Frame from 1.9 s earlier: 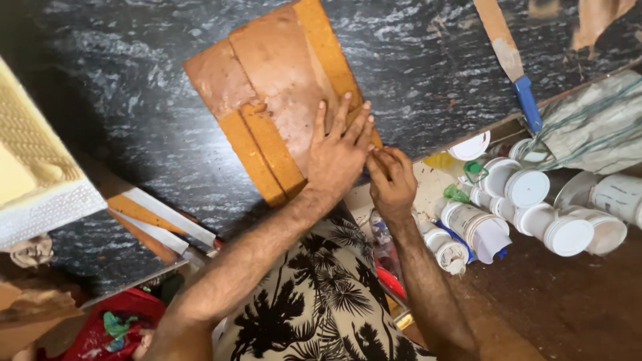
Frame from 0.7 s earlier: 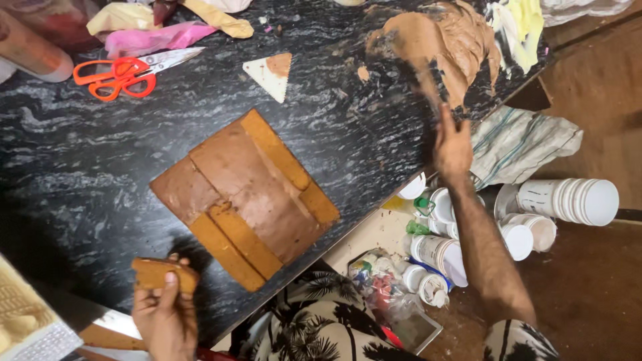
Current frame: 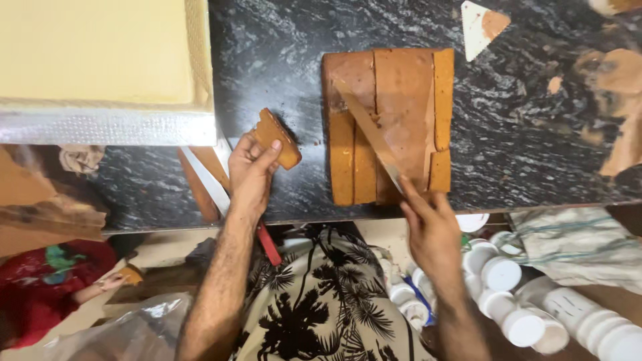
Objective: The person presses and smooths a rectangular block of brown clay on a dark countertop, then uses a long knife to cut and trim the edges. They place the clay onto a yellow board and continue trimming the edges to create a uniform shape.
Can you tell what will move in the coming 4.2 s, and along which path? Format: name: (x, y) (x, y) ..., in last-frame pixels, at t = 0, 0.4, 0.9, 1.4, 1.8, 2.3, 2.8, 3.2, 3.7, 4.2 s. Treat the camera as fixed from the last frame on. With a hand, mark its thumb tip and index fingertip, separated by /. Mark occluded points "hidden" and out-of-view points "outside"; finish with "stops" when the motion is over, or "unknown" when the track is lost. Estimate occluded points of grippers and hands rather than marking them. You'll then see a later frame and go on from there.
small orange-brown piece: (277, 139) (282, 138) (292, 136) (289, 166) (299, 173) (356, 96) (341, 99) (350, 96) (350, 88) (352, 98)
blue-handled spatula: (379, 145) (413, 163) (431, 131) (465, 107) (448, 119) (533, 100) (558, 152) (555, 143) (554, 147) (547, 159)
left hand: (276, 146)/(268, 135) (281, 144)/(274, 128) (285, 139)/(283, 136) (285, 170)/(283, 163) (296, 174)/(291, 162) (357, 97)/(343, 87) (343, 98)/(336, 84) (353, 108)/(332, 75) (394, 148)/(351, 78) (392, 156)/(355, 84)
right hand: (404, 204)/(404, 177) (442, 218)/(431, 187) (485, 160)/(447, 139) (484, 122)/(442, 101) (497, 129)/(451, 118) (542, 158)/(549, 132) (535, 184)/(556, 165) (527, 181)/(554, 158) (521, 183)/(552, 162) (392, 111)/(398, 78)

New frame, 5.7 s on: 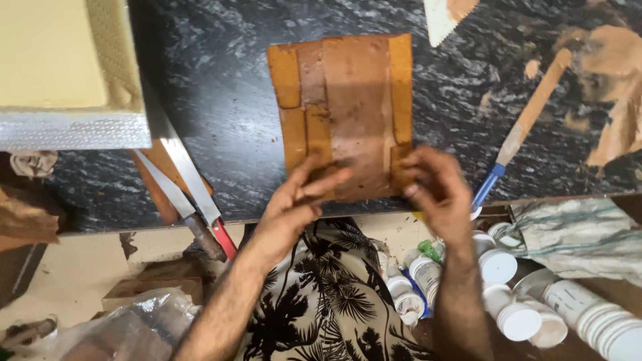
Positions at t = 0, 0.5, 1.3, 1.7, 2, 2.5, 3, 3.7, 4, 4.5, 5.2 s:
long red-handled knife: (188, 172) (188, 172) (188, 172) (247, 208) (317, 142) (343, 141) (353, 143) (334, 137) (335, 150) (328, 143) (320, 181)
left hand: (316, 216)/(315, 153) (348, 203)/(348, 160) (160, 241)/(134, 236) (186, 237)/(181, 220) (218, 246)/(192, 228) (317, 142)/(311, 110) (318, 140)/(310, 106) (317, 141)/(313, 108) (312, 137)/(304, 101) (310, 133)/(303, 101) (272, 115)/(262, 86)
right hand: (407, 187)/(416, 156) (493, 185)/(478, 173) (256, 254)/(255, 233) (232, 238)/(246, 221) (329, 262)/(314, 256) (349, 232)/(335, 236) (348, 224)/(338, 229) (332, 224)/(322, 232) (332, 241)/(321, 248) (329, 233)/(319, 242) (324, 251)/(314, 259)

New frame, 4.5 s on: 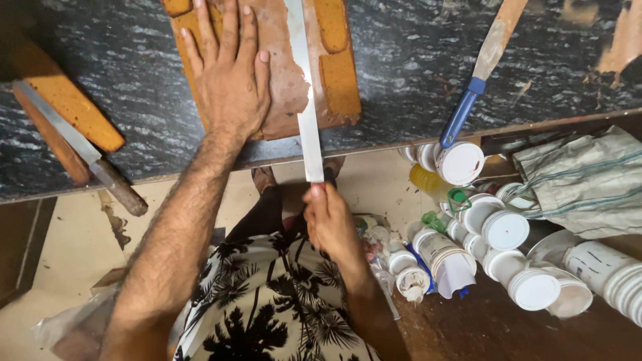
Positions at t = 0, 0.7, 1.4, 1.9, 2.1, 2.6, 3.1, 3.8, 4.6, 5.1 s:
long red-handled knife: (304, 80) (301, 128) (280, 117) (272, 125) (297, 154) (268, 156) (335, 106) (429, 80) (400, 11) outside
thin brown trimmed slice: hidden (282, 68) (282, 68) (282, 68) (282, 68) (223, 41) (68, 35) (68, 36) (60, 20) (60, 20)
left hand: (267, 51)/(249, 5) (217, 37)/outside (246, 41)/(237, 13) (242, 40)/(231, 3) (271, 39)/outside (195, 7)/(194, 1) (215, 44)/(189, 8) (138, 14)/outside outside (302, 156)/(264, 89)
right hand: (317, 188)/(308, 202) (312, 209)/(302, 222) (297, 204)/(291, 216) (307, 235)/(300, 241) (328, 266)/(320, 272) (308, 263)/(315, 261) (363, 264)/(365, 254) (414, 204)/(427, 190) (409, 128)/(425, 98) (304, 158)/(312, 102)

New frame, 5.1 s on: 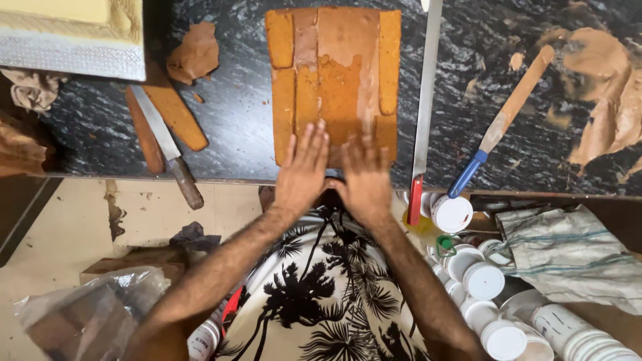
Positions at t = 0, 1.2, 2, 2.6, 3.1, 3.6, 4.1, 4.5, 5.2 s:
rectangular brown layered block: (334, 88) (351, 82) (392, 73) stops
wooden-handled knife: (167, 146) (167, 146) (131, 148) (115, 135) (100, 77) stops
shiny gold board: hidden hidden (266, 329) (266, 329) (266, 329) (266, 329) (266, 329) (302, 298) (301, 318)
dark brown strip: (145, 133) (145, 133) (145, 133) (129, 140) (143, 89) stops
long orange strip: (177, 114) (177, 114) (177, 114) (123, 108) (143, 49) stops
left hand: (334, 187)/(321, 133) (324, 88)/(291, 71) (160, 192)/(139, 188) (164, 171)/(142, 163) (190, 224)/(165, 200) (292, 274)/(285, 275) (324, 356)/(322, 353) (305, 303)/(302, 325) (322, 324)/(315, 337)
right hand: (332, 187)/(349, 148) (380, 156)/(404, 120) (213, 152)/(212, 128) (176, 125)/(178, 101) (196, 195)/(196, 194) (236, 227)/(229, 235) (286, 255)/(286, 252) (330, 228)/(329, 223) (300, 317)/(303, 309)

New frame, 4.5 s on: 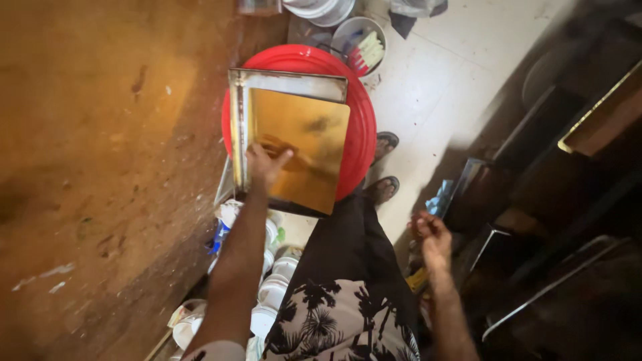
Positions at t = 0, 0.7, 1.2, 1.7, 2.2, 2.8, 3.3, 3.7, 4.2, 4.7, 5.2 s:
shiny gold board: (298, 150) (317, 205) (452, 277) outside outside outside outside outside outside outside outside
left hand: (291, 157)/(253, 143) (282, 203)/(258, 187) (497, 354)/(494, 304) outside outside outside outside outside unknown
right hand: (419, 221)/(421, 215) (360, 251)/(368, 249) outside outside outside outside outside outside outside outside outside

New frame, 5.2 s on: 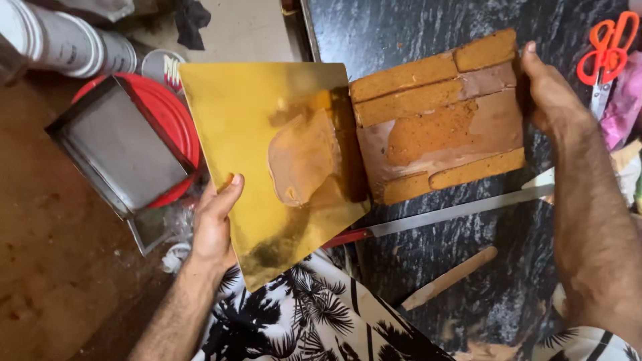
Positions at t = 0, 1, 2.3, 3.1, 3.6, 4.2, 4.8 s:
rectangular brown layered block: (439, 118) (430, 151) (403, 182) (417, 169) (407, 170) (407, 176) (396, 181)
shiny gold board: (276, 165) (249, 136) (382, 45) (349, 68) stops
left hand: (237, 179)/(254, 160) (183, 145)/(224, 128) (355, 140)/(396, 75) (468, 105)/(476, 96) (404, 143)/(445, 120) (387, 162)/(423, 130) (394, 151)/(432, 129)
right hand: (530, 48)/(506, 63) (520, 147)/(469, 111) (405, 215)/(461, 227) (471, 140)/(485, 138) (408, 160)/(456, 147) (393, 171)/(440, 172) (421, 154)/(461, 139)

